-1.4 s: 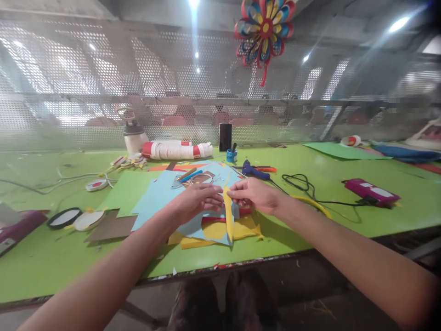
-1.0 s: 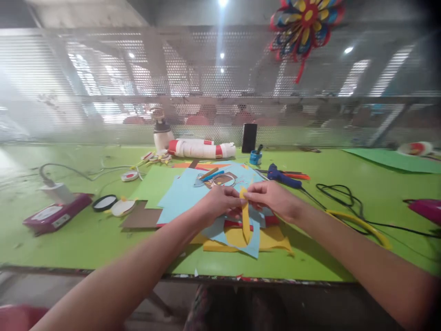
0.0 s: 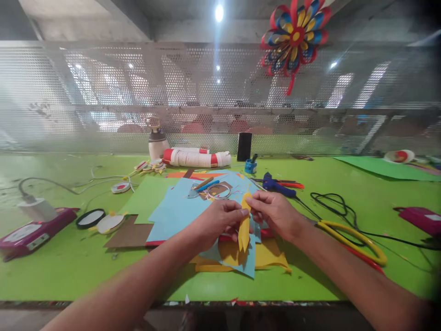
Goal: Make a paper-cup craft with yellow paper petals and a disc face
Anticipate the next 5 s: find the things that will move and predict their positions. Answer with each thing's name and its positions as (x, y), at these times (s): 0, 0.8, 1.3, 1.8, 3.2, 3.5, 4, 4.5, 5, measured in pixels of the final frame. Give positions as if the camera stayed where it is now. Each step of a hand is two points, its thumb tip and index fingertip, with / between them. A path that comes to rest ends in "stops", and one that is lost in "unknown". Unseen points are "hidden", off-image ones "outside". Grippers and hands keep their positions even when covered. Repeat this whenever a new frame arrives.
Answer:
yellow pointed paper strip: (245, 223) (245, 231) (244, 230) (245, 228) (252, 223) (251, 223) (250, 224) (236, 220) (241, 230)
yellow pointed paper strip: (241, 234) (237, 238) (236, 235) (237, 233) (234, 229) (227, 229) (225, 222) (234, 216) (233, 220)
left hand: (256, 212)/(247, 220) (254, 212)/(248, 223) (256, 214)/(248, 222) (255, 213)/(253, 221) (238, 205)/(245, 213) (247, 208)/(247, 218) (244, 204)/(244, 205) (242, 201)/(244, 204) (247, 205)/(240, 209)
right hand: (246, 201)/(251, 208) (244, 209)/(247, 216) (245, 206)/(247, 217) (248, 205)/(250, 213) (251, 205)/(249, 212) (249, 206)/(249, 213) (251, 207)/(250, 203) (249, 208)/(248, 215) (249, 211)/(252, 220)

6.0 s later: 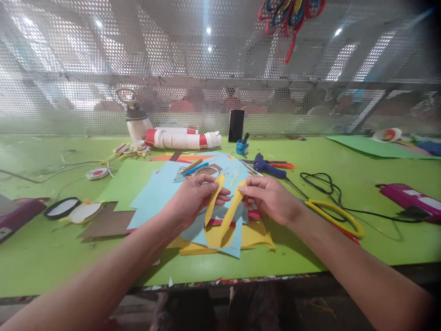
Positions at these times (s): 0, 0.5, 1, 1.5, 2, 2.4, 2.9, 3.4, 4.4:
yellow pointed paper strip: (232, 211) (239, 207) (237, 195) (238, 194) (238, 194) (238, 194) (237, 195) (236, 202) (240, 214)
yellow pointed paper strip: (214, 200) (182, 204) (136, 266) (132, 250) (138, 251) (143, 249) (147, 242) stops
left hand: (221, 185)/(218, 184) (200, 197)/(194, 199) (113, 276)/(124, 273) (113, 261)/(126, 259) (127, 256)/(138, 249) (130, 255)/(136, 253) (123, 259)/(129, 255) (242, 184)/(238, 191) (232, 219)/(236, 226)
right hand: (239, 189)/(242, 196) (245, 192)/(246, 193) (240, 186)/(245, 188) (242, 186)/(245, 186) (240, 186)/(244, 188) (239, 186)/(244, 189) (240, 188)/(245, 189) (245, 187)/(246, 189) (239, 206)/(247, 209)

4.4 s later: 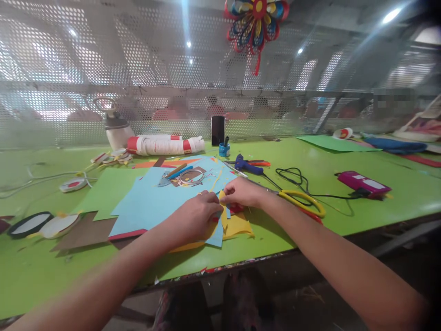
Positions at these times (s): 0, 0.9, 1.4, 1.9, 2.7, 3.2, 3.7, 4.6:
black marker with blue tip: (226, 143) (226, 143) (226, 143) (226, 142) (241, 139) (235, 169) (232, 172) (231, 174)
right hand: (222, 203)/(229, 204) (250, 140)/(251, 138) (239, 144)/(239, 142) (223, 143)/(224, 141) (243, 127)/(244, 138) (235, 164)/(237, 171) (233, 171)/(235, 175) (231, 174)/(232, 177)

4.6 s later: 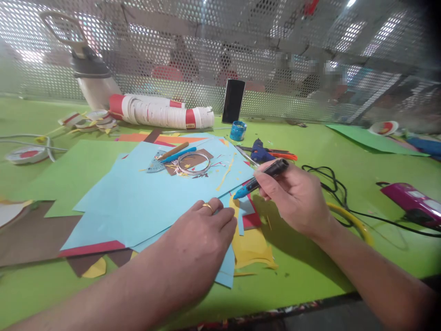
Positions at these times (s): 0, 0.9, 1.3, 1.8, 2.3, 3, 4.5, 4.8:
black marker with blue tip: (260, 179) (258, 180) (258, 181) (256, 182) (257, 182) (275, 176) (262, 182) (261, 182)
right hand: (258, 176)/(258, 180) (254, 178)/(255, 180) (254, 179)/(255, 182) (253, 182)/(254, 184) (252, 182)/(252, 185) (269, 173)/(265, 177) (257, 179)/(258, 183) (256, 178)/(257, 182)

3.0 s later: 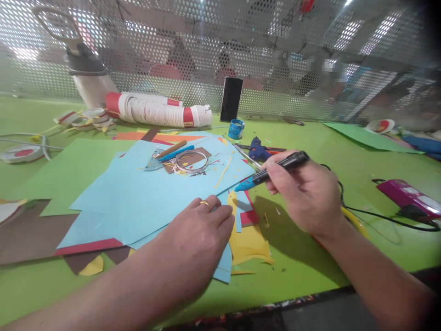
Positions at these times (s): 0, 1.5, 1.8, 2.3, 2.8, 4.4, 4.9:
black marker with blue tip: (271, 172) (258, 179) (257, 179) (257, 180) (258, 184) (306, 160) (298, 148)
right hand: (266, 169)/(262, 173) (254, 176)/(255, 180) (253, 175)/(254, 179) (251, 179)/(252, 183) (244, 184)/(257, 189) (313, 132)/(296, 157) (312, 126)/(289, 144)

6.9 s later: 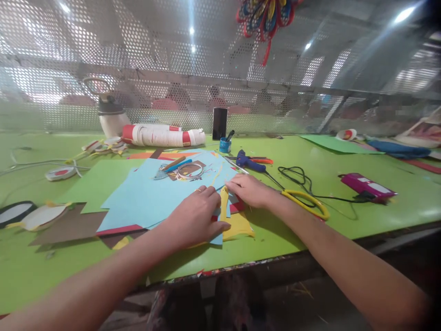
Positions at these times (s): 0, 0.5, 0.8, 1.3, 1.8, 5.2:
yellow pointed paper strip: (224, 204) (224, 201) (224, 199) (219, 201) (217, 195) (221, 192)
left hand: (228, 226)/(218, 214) (227, 224)/(217, 213) (228, 215)/(220, 212) (222, 194)/(218, 200) (219, 189)/(215, 195) (12, 215)/(26, 220)
right hand: (226, 183)/(234, 196) (225, 181)/(229, 194) (225, 180)/(229, 193) (229, 170)/(224, 182) (218, 195)/(222, 202) (221, 194)/(226, 197)

